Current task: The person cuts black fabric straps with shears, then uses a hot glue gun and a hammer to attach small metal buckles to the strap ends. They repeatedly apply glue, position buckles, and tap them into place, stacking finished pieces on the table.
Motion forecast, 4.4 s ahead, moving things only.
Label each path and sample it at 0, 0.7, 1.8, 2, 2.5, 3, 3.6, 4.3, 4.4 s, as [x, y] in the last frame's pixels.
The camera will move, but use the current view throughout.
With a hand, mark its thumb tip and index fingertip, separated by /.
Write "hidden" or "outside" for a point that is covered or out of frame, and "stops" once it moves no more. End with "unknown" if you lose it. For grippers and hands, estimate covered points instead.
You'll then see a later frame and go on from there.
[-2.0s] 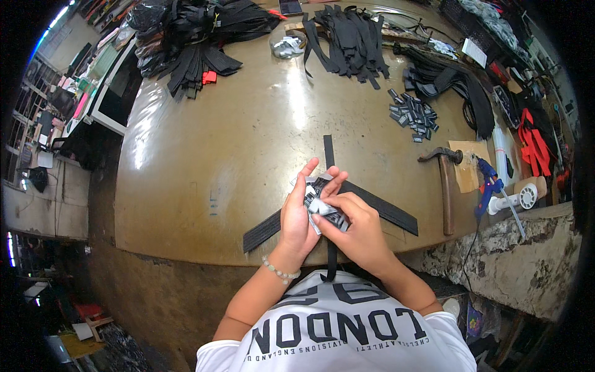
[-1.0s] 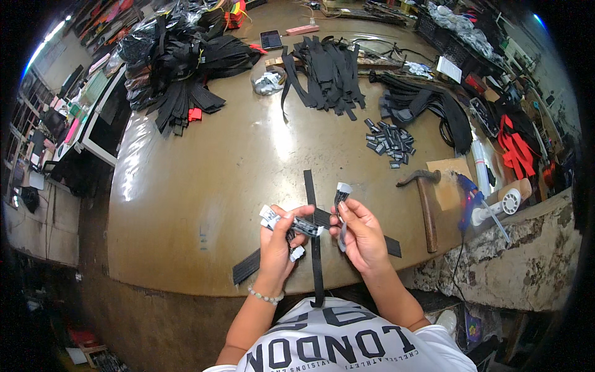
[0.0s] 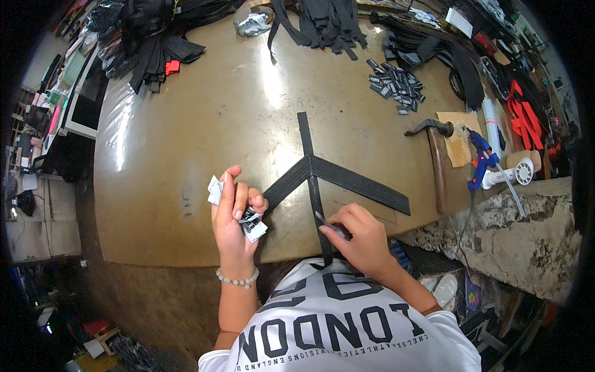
bunch of white and black labels: [242, 214] [278, 196] [219, 303] [273, 231] [264, 210] [268, 210] [290, 174] [295, 171] [296, 171]
single white and black label: [331, 226] [322, 175] [475, 249] [310, 185] [305, 191] [311, 197] [308, 168] stops
left hand: [225, 178]/[240, 164] [301, 181]/[296, 198] [261, 276]/[254, 257] [305, 222]/[300, 197] [295, 197]/[294, 198] [300, 199]/[298, 198] [306, 169]/[293, 173] [304, 171]/[295, 168] [304, 172]/[296, 168]
right hand: [323, 231]/[332, 219] [336, 194]/[330, 188] [461, 272]/[489, 265] [337, 214]/[329, 199] [315, 199]/[307, 169] [315, 198]/[308, 193] [312, 167]/[321, 167] [329, 202]/[340, 188] [326, 202]/[330, 187]

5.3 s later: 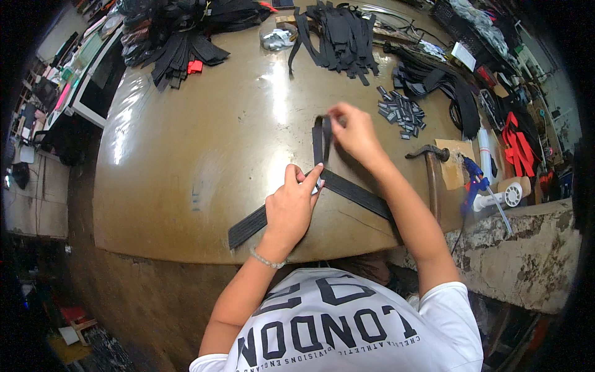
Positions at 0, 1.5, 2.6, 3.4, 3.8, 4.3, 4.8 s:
bunch of white and black labels: [314, 187] [345, 200] [172, 158] [177, 163] [180, 160] [190, 161] [222, 176]
single white and black label: [320, 184] [350, 196] [175, 145] [172, 140] stops
black Y-shaped strap assembly: [322, 176] [351, 194] [177, 137] stops
claw hammer with wooden handle: [432, 179] [440, 182] [419, 191] [418, 194] [411, 185] [414, 187] [417, 192]
left hand: [321, 186]/[317, 171] [336, 207]/[332, 189] [177, 151]/[171, 146] [182, 147]/[180, 140] [189, 147]/[187, 141] [202, 145]/[199, 141] [242, 162]/[241, 159]
right hand: [330, 129]/[331, 119] [436, 174]/[440, 179] [418, 197]/[427, 186] [418, 205]/[426, 193] [411, 201]/[421, 189] [413, 200]/[422, 190] [412, 205]/[423, 197]

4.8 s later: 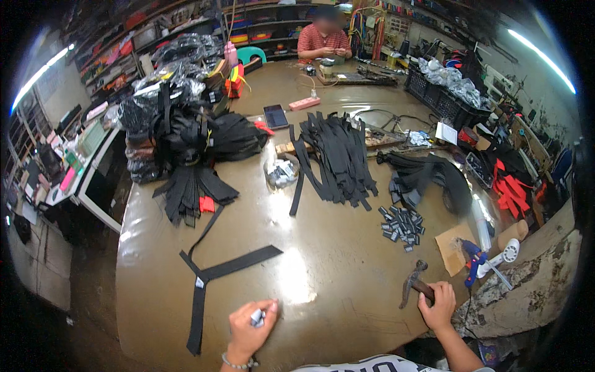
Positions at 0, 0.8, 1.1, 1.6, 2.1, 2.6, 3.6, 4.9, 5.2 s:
bunch of white and black labels: [258, 318] [234, 295] [269, 226] [277, 260] [289, 298] [311, 345] [321, 369] [326, 371] [326, 370]
narrow black strap: [300, 180] [300, 180] [300, 180] [300, 172] [315, 276] [343, 291] [316, 294] stops
blue hot glue gun: [475, 259] [475, 259] [475, 259] [475, 259] [475, 259] [475, 259] [475, 259] [355, 305] [354, 304]
left hand: [273, 306]/[271, 303] [245, 282]/[248, 282] [278, 224]/[271, 226] [294, 203]/[291, 202] [308, 292]/[306, 299] [326, 347]/[320, 341] [336, 364]/[331, 357] [337, 368]/[332, 364] [336, 368]/[332, 363]
right hand: [422, 297]/[430, 287] [416, 299]/[426, 288] [419, 295]/[428, 286] [420, 292]/[430, 284] [363, 316]/[359, 307] [325, 325]/[317, 322] [381, 260]/[385, 246] [353, 310]/[359, 289] [359, 298]/[363, 278]

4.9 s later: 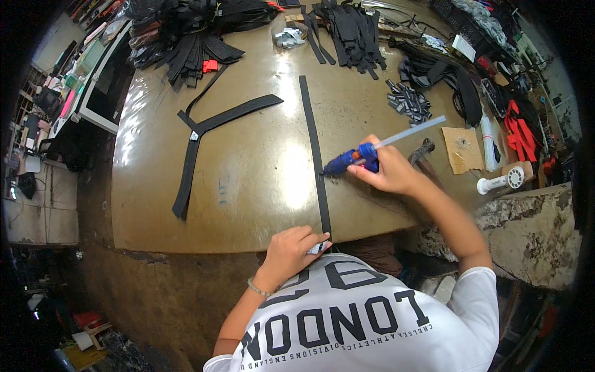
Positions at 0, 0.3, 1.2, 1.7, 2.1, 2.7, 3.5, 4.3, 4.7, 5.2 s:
bunch of white and black labels: [316, 248] [316, 247] [307, 252] [312, 251] [313, 252] [316, 252] [297, 193] [295, 199] stops
blue hot glue gun: [355, 159] [354, 152] [448, 158] [478, 161] stops
wide black V-shaped strap: hidden hidden [456, 72] [458, 28] [324, 166] [320, 169] stops
left hand: [328, 246]/[323, 238] [327, 245]/[324, 238] [322, 249]/[316, 243] [325, 247]/[320, 241] [326, 249]/[323, 239] [327, 249]/[324, 240] [305, 189]/[309, 177] [302, 195]/[307, 181] stops
right hand: [352, 171]/[360, 150] [360, 156]/[366, 134] [457, 73]/[463, 76] [462, 41]/[463, 34] [333, 172]/[329, 160] [326, 177]/[327, 167] [343, 188]/[339, 176] [438, 64]/[433, 59] [447, 58]/[458, 58] [444, 87]/[455, 82]

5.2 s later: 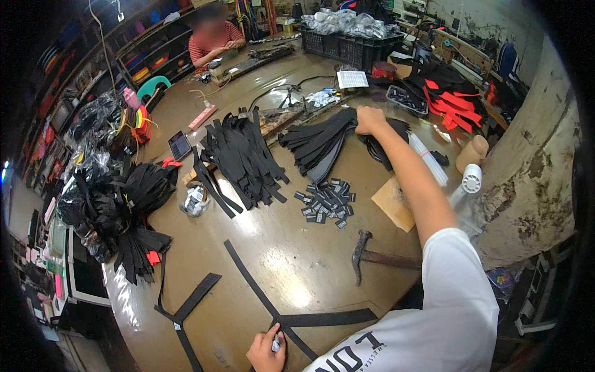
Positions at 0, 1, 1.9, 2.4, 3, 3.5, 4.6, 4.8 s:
blue hot glue gun: [423, 201] [423, 201] [423, 201] [423, 201] [423, 201] [422, 193] [305, 319] [321, 303]
stack of wide black V-shaped straps: [351, 121] [350, 133] [350, 133] [347, 125] stops
right hand: [356, 134]/[363, 119] [322, 194]/[323, 187] [374, 172]/[391, 143] [397, 161]/[390, 133] [388, 190]/[412, 201] [413, 196]/[422, 189] [310, 325]/[313, 305] [332, 300]/[337, 284]

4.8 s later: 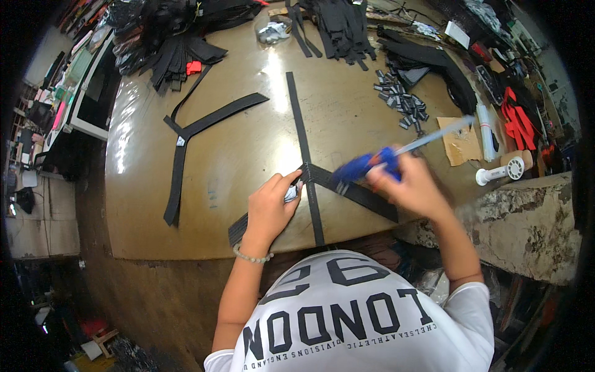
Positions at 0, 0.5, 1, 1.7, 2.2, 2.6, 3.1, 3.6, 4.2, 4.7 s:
bunch of white and black labels: [291, 193] [285, 193] [286, 191] [287, 179] [290, 176] [295, 181] stops
narrow black strap: [305, 154] [305, 154] [305, 154] [305, 154] [305, 154] [305, 154] [307, 156] [306, 147] [304, 139] [304, 137]
blue hot glue gun: [370, 166] [478, 161] stops
left hand: [301, 186]/[299, 175] [297, 187]/[294, 177] [296, 182]/[296, 173] [302, 174]/[289, 183] [304, 173]/[294, 173] [304, 175]/[299, 169] [303, 177]/[300, 171] [303, 177]/[300, 172] [310, 178]/[303, 166] [303, 182]/[302, 169]
right hand: [381, 170]/[385, 162] [458, 165]/[458, 172] [387, 132]/[391, 130] [337, 179]/[338, 177] [329, 248]/[322, 235] [321, 236]/[316, 217] [327, 206]/[325, 196] [312, 164]/[310, 162] [312, 148]/[328, 146] [335, 198]/[314, 178]

